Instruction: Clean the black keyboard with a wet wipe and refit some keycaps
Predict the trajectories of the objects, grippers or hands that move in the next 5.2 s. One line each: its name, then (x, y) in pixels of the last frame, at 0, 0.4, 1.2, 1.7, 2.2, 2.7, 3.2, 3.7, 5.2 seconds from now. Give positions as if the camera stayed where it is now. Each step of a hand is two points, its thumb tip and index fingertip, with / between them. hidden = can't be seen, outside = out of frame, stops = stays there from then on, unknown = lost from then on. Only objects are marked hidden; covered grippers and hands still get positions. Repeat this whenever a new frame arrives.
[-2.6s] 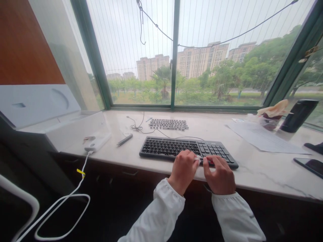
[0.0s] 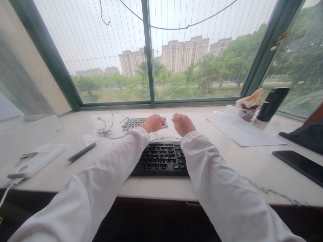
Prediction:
white wet wipe: (175, 117) (164, 120) (149, 133) (158, 121) (150, 128) (152, 125) (150, 128) (154, 124) hidden
black keycap: hidden (144, 125) (144, 126) (143, 126) (144, 128) (146, 127) (145, 127) (144, 126) (148, 131)
left hand: (163, 127)/(163, 125) (147, 128)/(147, 125) (148, 134)/(147, 133) (146, 129)/(145, 124) (147, 131)/(147, 128) (146, 129)/(147, 126) (146, 131)/(146, 129) (147, 130)/(144, 130) (148, 134)/(148, 132)
right hand: (173, 119)/(173, 119) (161, 120)/(163, 117) (147, 133)/(146, 132) (154, 121)/(158, 120) (146, 128)/(150, 126) (148, 125)/(151, 126) (146, 129)/(148, 127) (150, 125)/(152, 124) (150, 132)/(152, 133)

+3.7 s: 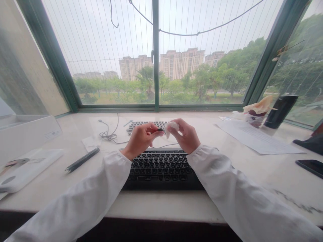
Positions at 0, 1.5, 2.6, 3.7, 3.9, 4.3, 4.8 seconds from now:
white wet wipe: (172, 128) hidden hidden (188, 166) (183, 166) (173, 169) (173, 165)
right hand: (167, 129)/(169, 127) (165, 136)/(166, 138) (179, 142)/(175, 145) (189, 171)/(185, 168) (183, 172)/(179, 168) (171, 172)/(171, 167) (172, 171)/(167, 172)

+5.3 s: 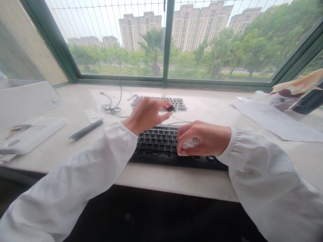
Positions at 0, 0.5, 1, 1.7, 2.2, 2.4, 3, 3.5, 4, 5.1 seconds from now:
white wet wipe: (190, 144) (191, 147) (184, 149) stops
black keycap: (171, 109) (170, 109) (170, 108) (165, 107) stops
left hand: (170, 112)/(171, 107) (171, 112)/(171, 107) (171, 112)/(171, 106) (166, 110)/(166, 105) (164, 111)/(165, 106) stops
right hand: (182, 152)/(179, 155) (183, 153)/(180, 159) (183, 155)/(175, 149) stops

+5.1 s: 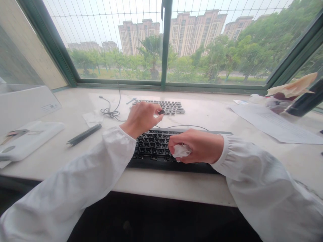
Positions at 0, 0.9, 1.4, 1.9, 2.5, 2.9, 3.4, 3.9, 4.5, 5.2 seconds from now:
white wet wipe: (182, 151) (181, 151) (178, 146) (176, 152) (176, 157) (172, 153) (173, 156) (172, 156) (171, 152) (170, 152)
right hand: (181, 159)/(175, 154) (180, 160)/(174, 154) (172, 154)/(172, 147) (177, 158)/(168, 154) (177, 165)/(168, 161) (172, 158)/(165, 157) (178, 161)/(166, 158) (184, 153)/(166, 160) (176, 152)/(165, 154) (180, 150)/(164, 153)

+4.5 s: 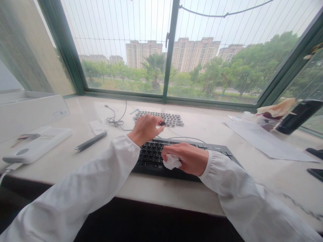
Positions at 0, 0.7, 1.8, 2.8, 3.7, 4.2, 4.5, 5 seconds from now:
white wet wipe: (172, 161) (171, 162) (186, 135) (200, 135) (216, 156) (205, 159) stops
black keycap: (162, 124) (162, 123) (164, 124) (166, 128) (192, 161) (194, 166) stops
left hand: (163, 126)/(163, 122) (164, 125)/(163, 121) (165, 127)/(165, 123) (168, 131)/(169, 127) (193, 167)/(192, 161) (196, 172)/(196, 166) (195, 173)/(194, 167) (193, 169)/(193, 165)
right hand: (177, 162)/(167, 163) (179, 160)/(165, 162) (182, 140)/(183, 134) (191, 143)/(196, 134) (209, 169)/(204, 161) (198, 170)/(196, 165) (199, 173)/(196, 166) (197, 169)/(195, 164)

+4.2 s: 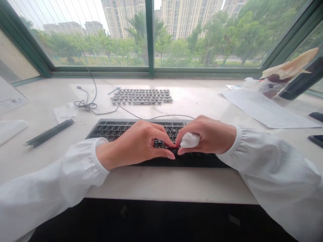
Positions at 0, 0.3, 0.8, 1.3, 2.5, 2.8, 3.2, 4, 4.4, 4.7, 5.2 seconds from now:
white wet wipe: (190, 141) (190, 143) (189, 141) (192, 125) (191, 124) (195, 112) (193, 115) (188, 122) (205, 108) (193, 125) (200, 126)
black keycap: (174, 151) (175, 150) (173, 148) (174, 131) (169, 133) (171, 129) (170, 128) (166, 132) (168, 123) (170, 122) (171, 121)
left hand: (175, 159)/(177, 149) (174, 159)/(175, 151) (171, 155)/(174, 149) (173, 139)/(176, 131) (170, 140)/(171, 135) (170, 138)/(170, 128) (171, 138)/(167, 129) (169, 137)/(168, 134) (166, 131)/(163, 125) (168, 133)/(166, 121) (170, 131)/(168, 121)
right hand: (179, 155)/(178, 148) (181, 157)/(178, 148) (178, 153)/(178, 146) (178, 139)/(176, 131) (175, 137)/(173, 132) (182, 116)/(184, 116) (172, 122)/(171, 129) (164, 130)/(171, 128) (180, 110)/(187, 110) (173, 126)/(174, 121) (177, 128)/(175, 119)

